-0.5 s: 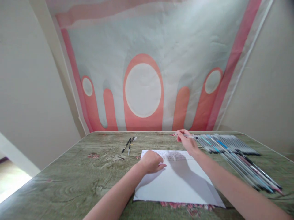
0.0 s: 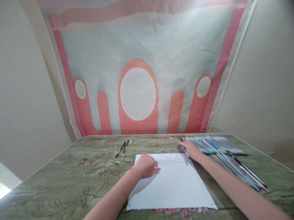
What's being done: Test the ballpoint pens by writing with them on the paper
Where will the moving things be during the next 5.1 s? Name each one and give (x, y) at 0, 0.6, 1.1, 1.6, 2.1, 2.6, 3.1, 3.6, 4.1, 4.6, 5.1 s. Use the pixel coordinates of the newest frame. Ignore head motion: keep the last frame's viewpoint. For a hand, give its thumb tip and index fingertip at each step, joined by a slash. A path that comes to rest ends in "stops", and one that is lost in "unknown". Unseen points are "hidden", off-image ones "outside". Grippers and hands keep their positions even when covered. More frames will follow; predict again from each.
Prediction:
clear ballpoint pen with black end: (185, 148) (198, 157) (185, 143) (187, 146) (188, 146) (189, 146) (189, 146) (189, 146) (189, 145) (189, 147) (189, 150)
left hand: (159, 170)/(154, 170) (159, 167)/(157, 164) (171, 183)/(174, 168) (171, 183)/(173, 169) unknown
right hand: (183, 147)/(178, 144) (196, 151)/(189, 149) (182, 146)/(180, 145) (182, 147)/(183, 150) (182, 149)/(183, 152) (183, 149)/(183, 152) (182, 149)/(183, 152) (183, 150)/(184, 152) (183, 149)/(184, 152) (182, 148)/(183, 150) (183, 148)/(181, 147)

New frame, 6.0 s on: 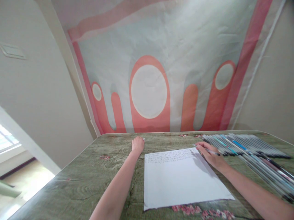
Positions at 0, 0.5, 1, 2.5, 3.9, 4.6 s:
clear ballpoint pen with black end: (207, 149) (190, 150) (186, 153) (182, 153) (184, 153) (180, 153)
translucent pen cap: (144, 139) (144, 139) (144, 139) (144, 139) hidden (162, 148)
left hand: (144, 141)/(144, 142) (169, 150)/(167, 151) (165, 150)/(164, 149) (166, 151)/(164, 150) (148, 142)/(151, 139) (161, 147)/(159, 144)
right hand: (199, 147)/(197, 146) (181, 148)/(178, 147) (180, 151)/(179, 149) (178, 152)/(175, 153) (179, 151)/(176, 153) (179, 151)/(174, 151)

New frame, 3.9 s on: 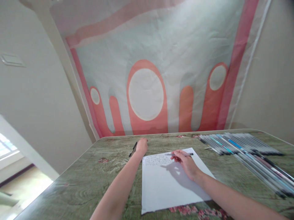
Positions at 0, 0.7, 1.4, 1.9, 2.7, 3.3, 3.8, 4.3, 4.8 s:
clear ballpoint pen with black end: (180, 154) (177, 154) (176, 154) (174, 159) (172, 160) (170, 160) (174, 162) (231, 168) (248, 166)
translucent pen cap: hidden (159, 149) (162, 150) (162, 149) (161, 148) (161, 148) (165, 148) (221, 158) (238, 156)
left hand: (146, 144)/(149, 141) (158, 149)/(156, 146) (162, 150)/(160, 147) (165, 151)/(162, 145) (164, 151)/(161, 144) (163, 151)/(160, 143) (169, 153)/(164, 143) (179, 170)/(183, 169) (178, 169)/(181, 168)
right hand: (176, 152)/(173, 154) (175, 152)/(171, 152) (175, 152)/(171, 150) (171, 159)/(166, 154) (173, 165)/(167, 166) (169, 167)/(164, 164) (173, 162)/(171, 157) (237, 172)/(237, 173) (252, 170)/(255, 173)

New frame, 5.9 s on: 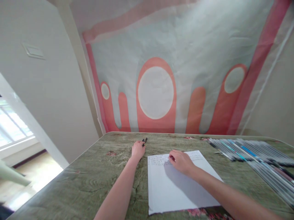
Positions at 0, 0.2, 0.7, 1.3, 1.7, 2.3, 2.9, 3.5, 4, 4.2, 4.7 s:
black ballpoint pen: (142, 141) (142, 141) (142, 143) (140, 147) (155, 148) (169, 156) (166, 149) (166, 149) (166, 150) (168, 150) (173, 148)
left hand: (145, 146)/(145, 144) (144, 146)/(145, 144) (142, 147)/(143, 147) (140, 151)/(140, 149) (156, 145)/(157, 144) (171, 154)/(174, 151) (165, 152)/(170, 148) (166, 152)/(170, 148) (165, 152)/(169, 149) (167, 152)/(172, 150) (173, 151)/(173, 147)
right hand: (172, 157)/(172, 160) (171, 160)/(171, 163) (172, 160)/(172, 163) (172, 161)/(172, 163) (171, 157)/(171, 161) (175, 149)/(174, 151) (188, 143)/(188, 146) (189, 143)/(190, 145) (188, 142)/(188, 144) (185, 143)/(185, 145) (174, 150)/(173, 152)

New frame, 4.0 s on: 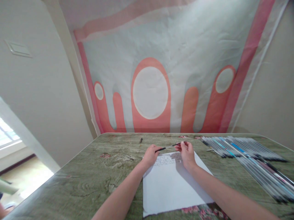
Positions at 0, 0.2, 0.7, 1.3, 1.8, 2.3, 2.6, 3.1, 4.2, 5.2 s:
black ballpoint pen: (159, 150) (161, 150) (166, 148) (170, 154) (171, 156) (172, 158) (171, 160) (171, 160) (171, 159) (169, 157)
left hand: (159, 152)/(164, 149) (162, 152)/(166, 150) (167, 151)/(167, 146) (141, 146)/(143, 145) (150, 146)/(152, 145) (156, 144)/(157, 144) (157, 144)/(157, 143) (159, 145)/(159, 144) (163, 147)/(163, 147) (162, 147)/(163, 146)
right hand: (182, 142)/(182, 143) (178, 143)/(179, 144) (168, 150)/(167, 152) (172, 147)/(171, 150) (171, 147)/(170, 152) (169, 149)/(169, 153) (165, 155)/(167, 159) (165, 155)/(167, 159) (166, 153)/(167, 154) (166, 152)/(168, 156)

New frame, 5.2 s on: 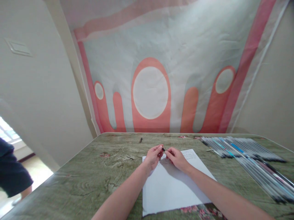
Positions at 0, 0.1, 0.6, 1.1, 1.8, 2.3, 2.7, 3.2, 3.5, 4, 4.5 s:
white sheet of paper: (175, 180) (175, 180) (175, 180) (175, 180) (175, 180) (175, 180) (175, 177) (177, 167) (180, 164) (181, 160) (181, 161)
black ballpoint pen: (169, 156) (169, 156) (168, 155) (169, 156) (166, 153) (180, 141) (192, 137) (184, 144) (187, 143) (162, 150) (160, 153)
left hand: (162, 147)/(163, 146) (162, 147)/(163, 146) (162, 148)/(163, 146) (163, 148)/(163, 147) (157, 144)/(158, 144) (172, 153)/(176, 150) (187, 199)/(184, 170) (184, 175)/(178, 160) (180, 183)/(170, 168) (181, 183)/(169, 165) (181, 184)/(168, 170)
right hand: (166, 152)/(167, 156) (166, 151)/(167, 156) (166, 152)/(166, 153) (165, 153)/(167, 154) (168, 152)/(163, 148) (177, 142)/(174, 137) (187, 134)/(186, 135) (176, 144)/(177, 146) (179, 144)/(179, 145) (157, 154)/(157, 155) (155, 156)/(157, 158)

